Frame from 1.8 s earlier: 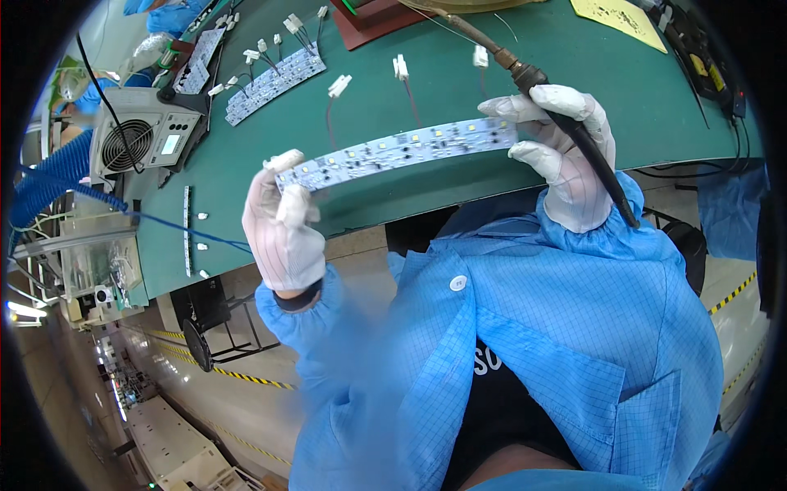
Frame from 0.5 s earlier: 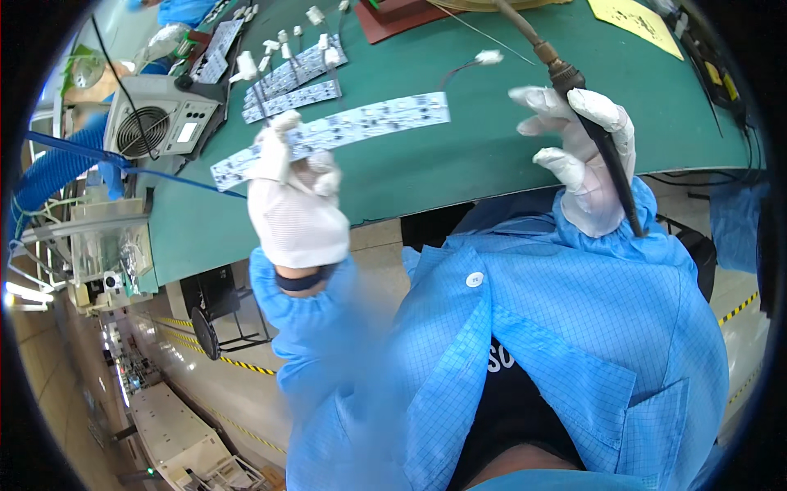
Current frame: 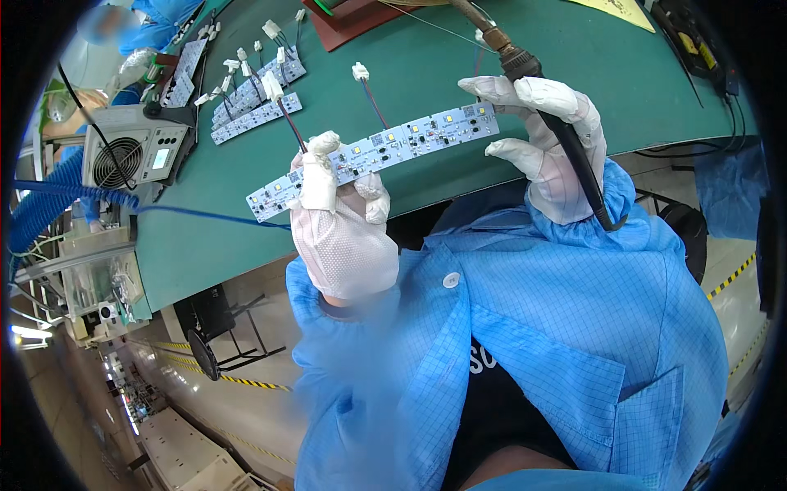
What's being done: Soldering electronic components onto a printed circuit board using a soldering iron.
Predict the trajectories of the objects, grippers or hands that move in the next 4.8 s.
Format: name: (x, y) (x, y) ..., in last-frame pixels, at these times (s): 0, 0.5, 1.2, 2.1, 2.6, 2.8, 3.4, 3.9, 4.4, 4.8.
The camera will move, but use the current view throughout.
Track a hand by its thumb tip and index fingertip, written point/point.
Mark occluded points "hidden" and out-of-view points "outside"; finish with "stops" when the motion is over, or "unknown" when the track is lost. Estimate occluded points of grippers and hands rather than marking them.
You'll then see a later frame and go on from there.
long white LED circuit board with wired connectors: (373, 152) (381, 159) (368, 186) (372, 187) (378, 185) (375, 184) (248, 152) (273, 86) (250, 112) (250, 112)
black-handled soldering iron: (526, 71) (526, 72) (518, 73) (503, 81) (496, 83) (498, 81) (512, 82) (526, 93) hidden hidden
left hand: (303, 159)/(324, 136) (339, 192)/(334, 147) (309, 255)/(270, 205) (313, 270)/(275, 214) (311, 258)/(289, 226) (302, 244)/(287, 220) (189, 190)/(185, 174) (246, 116)/(226, 113) (240, 168)/(235, 158) (394, 166)/(396, 151)
right hand: (495, 154)/(506, 88) (507, 144)/(526, 82) (507, 144)/(511, 88) (504, 141)/(500, 93) (505, 125)/(494, 90) (506, 124)/(495, 90) (497, 163)/(500, 102) (553, 152)/(521, 104) unknown

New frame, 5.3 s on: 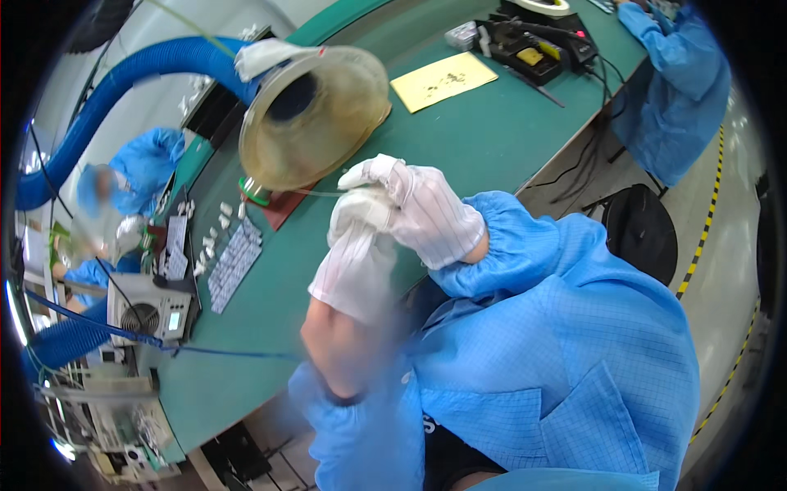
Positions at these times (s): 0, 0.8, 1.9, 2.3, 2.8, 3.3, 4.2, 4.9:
bunched pair of white gloves: hidden (293, 333) (444, 41) (369, 47) (307, 59) (307, 59) (307, 59) (356, 65)
left hand: (361, 286)/(348, 253) (283, 318)/(279, 306) (302, 325)/(267, 298) (253, 342)/(226, 320) (65, 326)/(58, 322) unknown
right hand: (355, 230)/(352, 216) (384, 328)/(330, 308) (424, 11)/(432, 5) (359, 78)/(355, 73) (412, 64)/(394, 58) (462, 198)/(450, 193) (455, 203)/(441, 201) (371, 55)/(387, 52)

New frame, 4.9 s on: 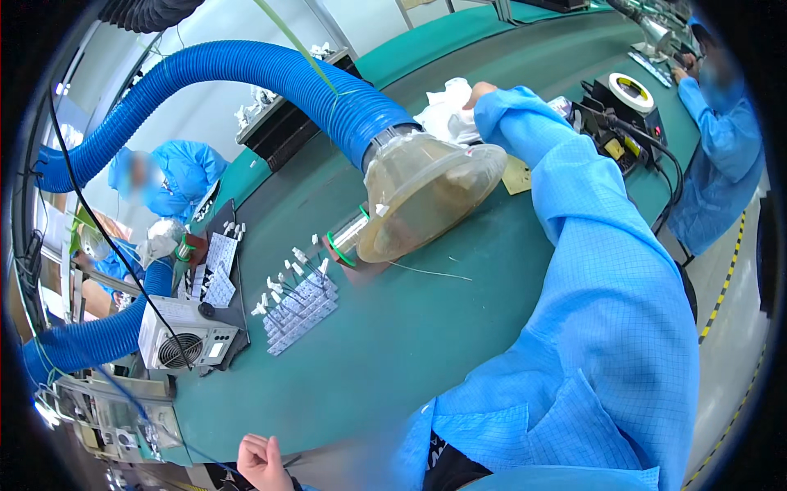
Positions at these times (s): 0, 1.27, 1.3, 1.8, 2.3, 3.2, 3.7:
bunched pair of white gloves: (448, 113) (324, 85) (322, 84) (375, 139) stops
left hand: (270, 440)/(272, 452) (306, 437)/(298, 456) (307, 436)/(299, 455) (339, 421)/(324, 439) (270, 331)/(264, 333) (291, 480)/(294, 474) (349, 399)/(339, 417)
right hand: (460, 103)/(474, 101) (335, 14)/(320, 36) (321, 15)/(307, 38) (425, 69)/(406, 75) (341, 422)/(323, 415) (324, 434)/(322, 418) (714, 150)/(713, 140)

